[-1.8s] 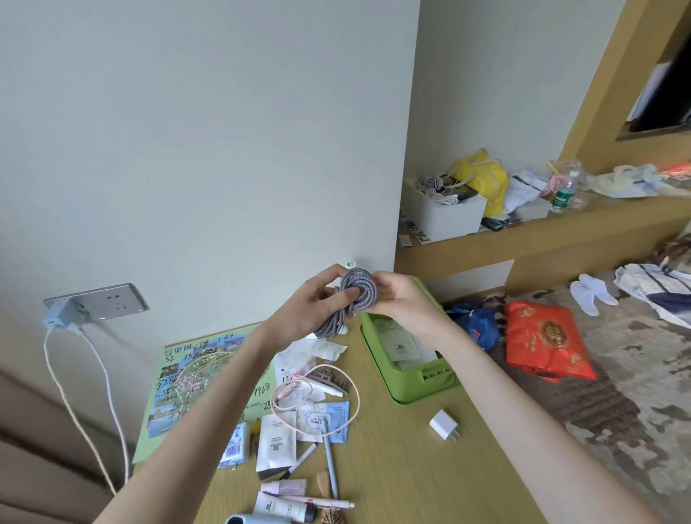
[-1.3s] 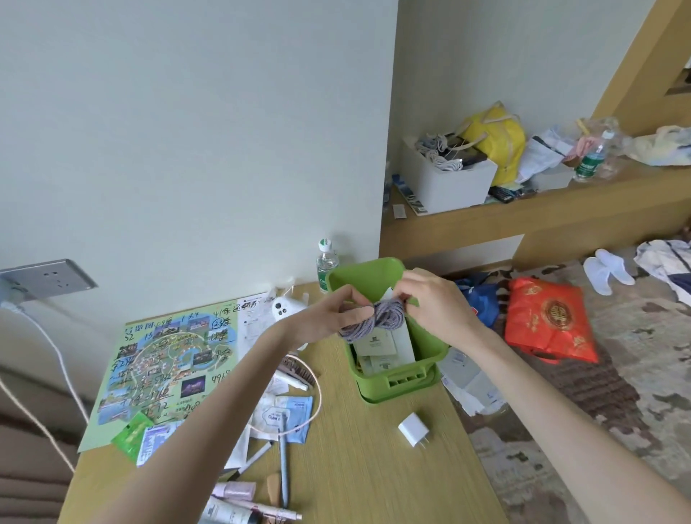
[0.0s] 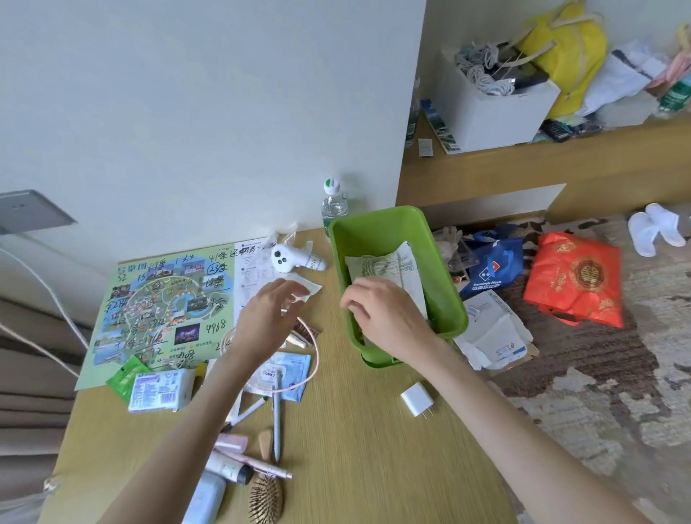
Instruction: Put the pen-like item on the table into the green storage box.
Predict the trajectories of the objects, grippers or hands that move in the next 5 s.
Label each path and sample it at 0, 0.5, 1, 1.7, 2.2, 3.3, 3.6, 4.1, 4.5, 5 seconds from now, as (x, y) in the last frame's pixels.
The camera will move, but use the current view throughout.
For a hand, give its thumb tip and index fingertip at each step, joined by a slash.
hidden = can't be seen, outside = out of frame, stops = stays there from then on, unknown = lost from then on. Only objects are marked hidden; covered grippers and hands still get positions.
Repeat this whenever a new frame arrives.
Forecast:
gray-blue stylus pen: (278, 416) (278, 416) (293, 419) (243, 429) (238, 447) (235, 400) (227, 406) (347, 241) (366, 272) hidden
white marker with black cap: (247, 413) (247, 413) (259, 409) (185, 424) (175, 440) (186, 418) (154, 407) (240, 272) (307, 263) (357, 244)
pink pen: (257, 463) (257, 463) (257, 463) (257, 463) (224, 455) (234, 406) (224, 406) (350, 243) (368, 272) (385, 288)
white tube with black cap: (228, 467) (228, 467) (228, 467) (228, 467) (228, 467) (209, 453) (177, 437) (261, 313) (314, 303) (347, 241)
small pink spray bottle: (231, 442) (231, 442) (231, 442) (231, 442) (231, 442) (233, 420) (232, 414) (343, 269) hidden hidden
left hand: (301, 300)/(307, 296) (237, 404)/(240, 404) (254, 413)/(246, 400) (196, 438)/(176, 437) (193, 460)/(165, 459) (191, 420)/(189, 446) (166, 402)/(178, 419) (247, 270)/(255, 286) (315, 259)/(313, 273) (358, 242)/(344, 240)
right hand: (355, 302)/(347, 308) (274, 399)/(286, 403) (285, 420)/(293, 422) (245, 439)/(254, 442) (241, 458)/(250, 451) (234, 428)/(244, 405) (223, 420)/(241, 416) (338, 252)/(359, 271) (363, 277)/(371, 290) (392, 272)/(394, 257)

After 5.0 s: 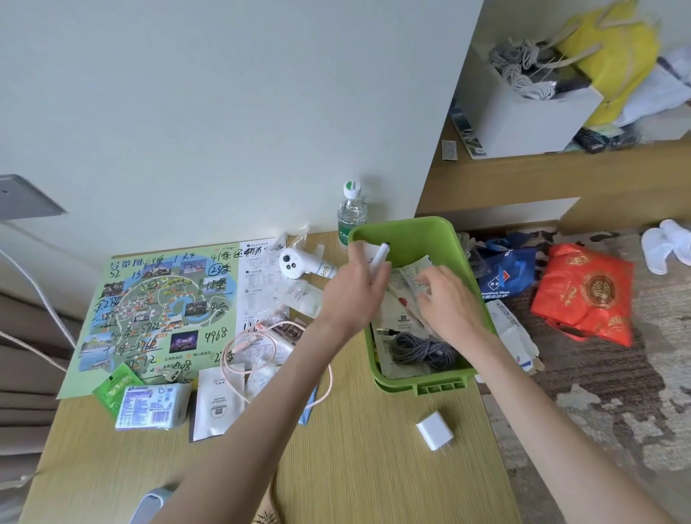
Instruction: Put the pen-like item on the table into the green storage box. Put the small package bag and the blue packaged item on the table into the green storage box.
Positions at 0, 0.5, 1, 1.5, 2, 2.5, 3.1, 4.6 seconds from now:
white marker with black cap: (379, 257) (409, 283) (439, 308) stops
white tube with black cap: (368, 253) (398, 280) (424, 304) stops
small pink spray bottle: hidden hidden hidden (374, 261) (279, 359) (294, 380) (286, 376) (339, 387)
white sachet: (218, 402) (218, 402) (218, 402) (218, 402) (218, 402) (231, 410) (178, 387) (224, 431)
left hand: (386, 259)/(368, 254) (366, 283)/(364, 270) (316, 297)/(317, 298) (254, 357)/(265, 355) (209, 407)/(213, 386) (245, 457)/(226, 416) (162, 384)/(155, 395) (225, 451)/(215, 395)
right hand: (418, 291)/(419, 274) (414, 303)/(411, 296) (381, 292)/(382, 291) (370, 277)/(379, 271) (282, 380)/(292, 368) (302, 385)/(305, 381) (281, 380)/(295, 375) (282, 446)/(275, 415)

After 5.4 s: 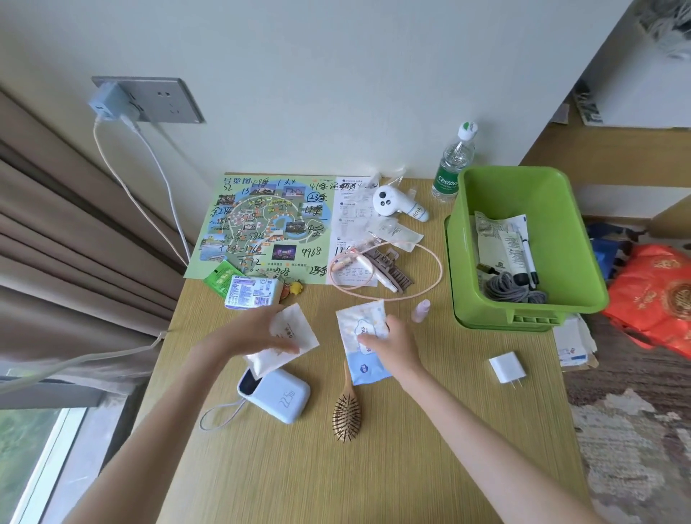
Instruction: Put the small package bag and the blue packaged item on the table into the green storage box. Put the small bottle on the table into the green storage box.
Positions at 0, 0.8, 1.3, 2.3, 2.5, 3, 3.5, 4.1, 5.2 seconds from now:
clear plastic bottle cap: hidden outside outside outside outside outside outside outside (446, 381)
white sachet: (284, 338) (272, 397) (269, 400) (447, 206) (474, 206) (516, 218) (516, 221) (532, 226) (532, 226)
blue and white wipe packet: (365, 341) (344, 380) (345, 380) (496, 216) (489, 235) stops
light blue power bank: (275, 392) (303, 396) (288, 371) hidden hidden (520, 255) (532, 243) (510, 226) (510, 226)
wooden hairbrush: (347, 409) (351, 435) (361, 433) (487, 264) (494, 262) stops
left hand: (298, 351)/(290, 323) (268, 419)/(279, 368) (279, 422)/(274, 388) (476, 194)/(449, 205) (507, 192)/(470, 198) (543, 206)/(512, 222) (528, 208)/(488, 200) (417, 364)/(424, 361) (387, 356)/(387, 334)
right hand: (360, 337)/(376, 339) (340, 385)/(355, 376) (334, 382)/(346, 379) (494, 207)/(500, 215) (540, 211)/(538, 200) (574, 249)/(586, 226) (575, 249)/(587, 226) (478, 423)/(470, 405) (432, 386)/(441, 376)

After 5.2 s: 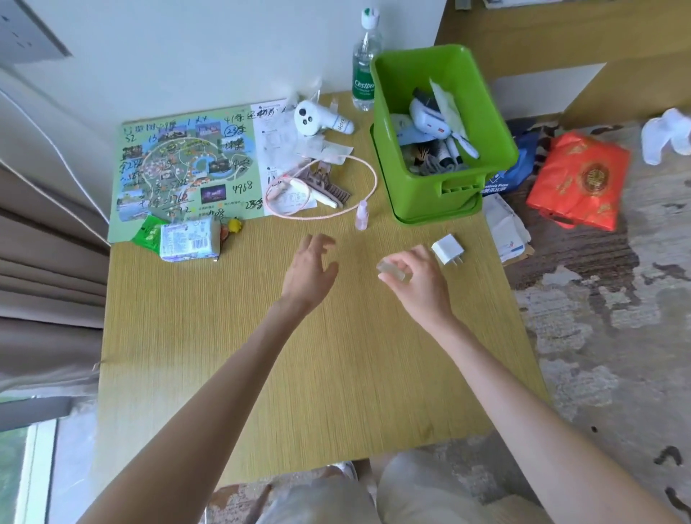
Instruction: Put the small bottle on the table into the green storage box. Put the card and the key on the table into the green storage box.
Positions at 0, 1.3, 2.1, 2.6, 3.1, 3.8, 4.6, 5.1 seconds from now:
small pink spray bottle: (362, 216) (351, 212) (378, 191) (447, 115) hidden hidden hidden hidden
clear plastic bottle cap: (393, 269) (379, 210) (389, 192) (465, 120) hidden hidden hidden hidden
pocket tissue pack: (190, 240) (190, 240) (190, 240) (190, 240) (190, 240) (196, 234) (160, 246) (168, 247)
keys with yellow charm: (230, 227) (230, 227) (230, 227) (230, 227) (230, 227) (230, 227) (214, 233) (229, 202)
left hand: (335, 260)/(331, 241) (358, 211)/(351, 214) (377, 148)/(360, 161) (394, 102)/(386, 115) (302, 180)/(306, 178) (203, 249)/(185, 219) (173, 238)/(149, 212) (184, 237)/(148, 225)
right hand: (381, 275)/(387, 265) (373, 217)/(374, 206) (370, 196)/(375, 189) (455, 118)/(458, 112) (381, 140)/(385, 133) (230, 214)/(227, 207) (211, 211)/(214, 213) (230, 178)/(232, 187)

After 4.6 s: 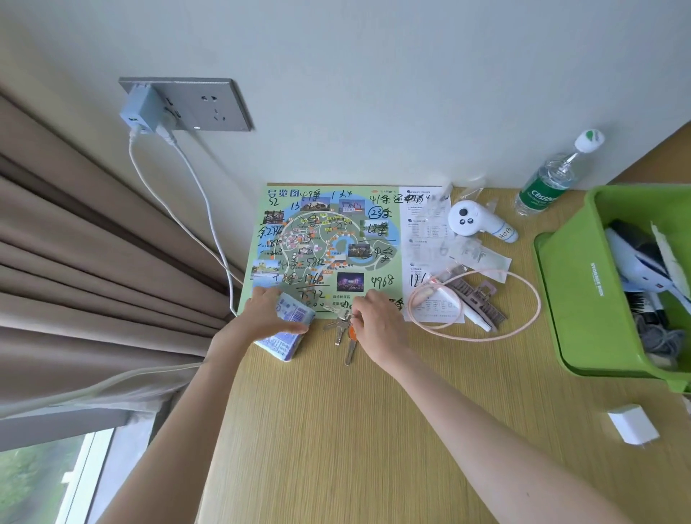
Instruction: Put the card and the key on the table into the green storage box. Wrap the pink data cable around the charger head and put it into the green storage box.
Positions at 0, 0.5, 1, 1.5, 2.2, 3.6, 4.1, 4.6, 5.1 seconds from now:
pocket tissue pack: (285, 327) (292, 329) (387, 311) (597, 286) (641, 312) stops
keys with yellow charm: (349, 332) (386, 317) (506, 335) (655, 307) hidden hidden hidden hidden hidden
white charger head: (633, 425) (633, 425) (633, 425) (633, 425) (633, 425) (534, 408) (550, 428) (538, 356) (546, 318)
pink data cable: (529, 323) (529, 323) (529, 323) (529, 323) (529, 323) (501, 383) (466, 409) (475, 401) (487, 417)
left hand: (307, 329)/(281, 287) (318, 331)/(277, 300) (416, 304)/(385, 281) (628, 269)/(587, 246) (671, 292)/(649, 273) (491, 356)/(485, 357) (421, 333)/(416, 316) (449, 286)/(446, 295) (491, 326)/(484, 335)
right hand: (354, 311)/(356, 313) (399, 296)/(398, 306) (504, 306)/(491, 302) (659, 317)/(656, 290) outside (534, 414)/(533, 389) (557, 439)/(543, 385) (526, 359)/(529, 360) (540, 308)/(526, 296)

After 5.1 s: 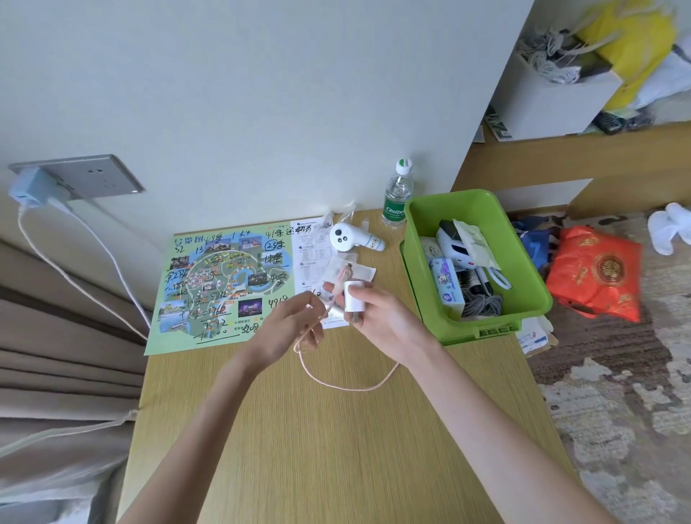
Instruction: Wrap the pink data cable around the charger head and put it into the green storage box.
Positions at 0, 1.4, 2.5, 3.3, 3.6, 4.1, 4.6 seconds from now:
white charger head: (354, 296) (367, 299) (294, 220) (292, 240) (325, 253) (267, 194) (259, 104)
pink data cable: (348, 390) (346, 417) (329, 407) (273, 333) (345, 321) (343, 169) (278, 42)
left hand: (322, 311)/(325, 321) (345, 303)/(338, 315) (294, 225)/(300, 240) (313, 271)/(298, 254) (330, 275)/(316, 267) (277, 209)/(279, 208) (262, 122)/(289, 137)
right hand: (345, 289)/(338, 282) (360, 325)/(351, 287) (291, 353)/(291, 350) (328, 281)/(336, 290) (345, 271)/(355, 271) (389, 196)/(388, 200) (360, 173)/(355, 205)

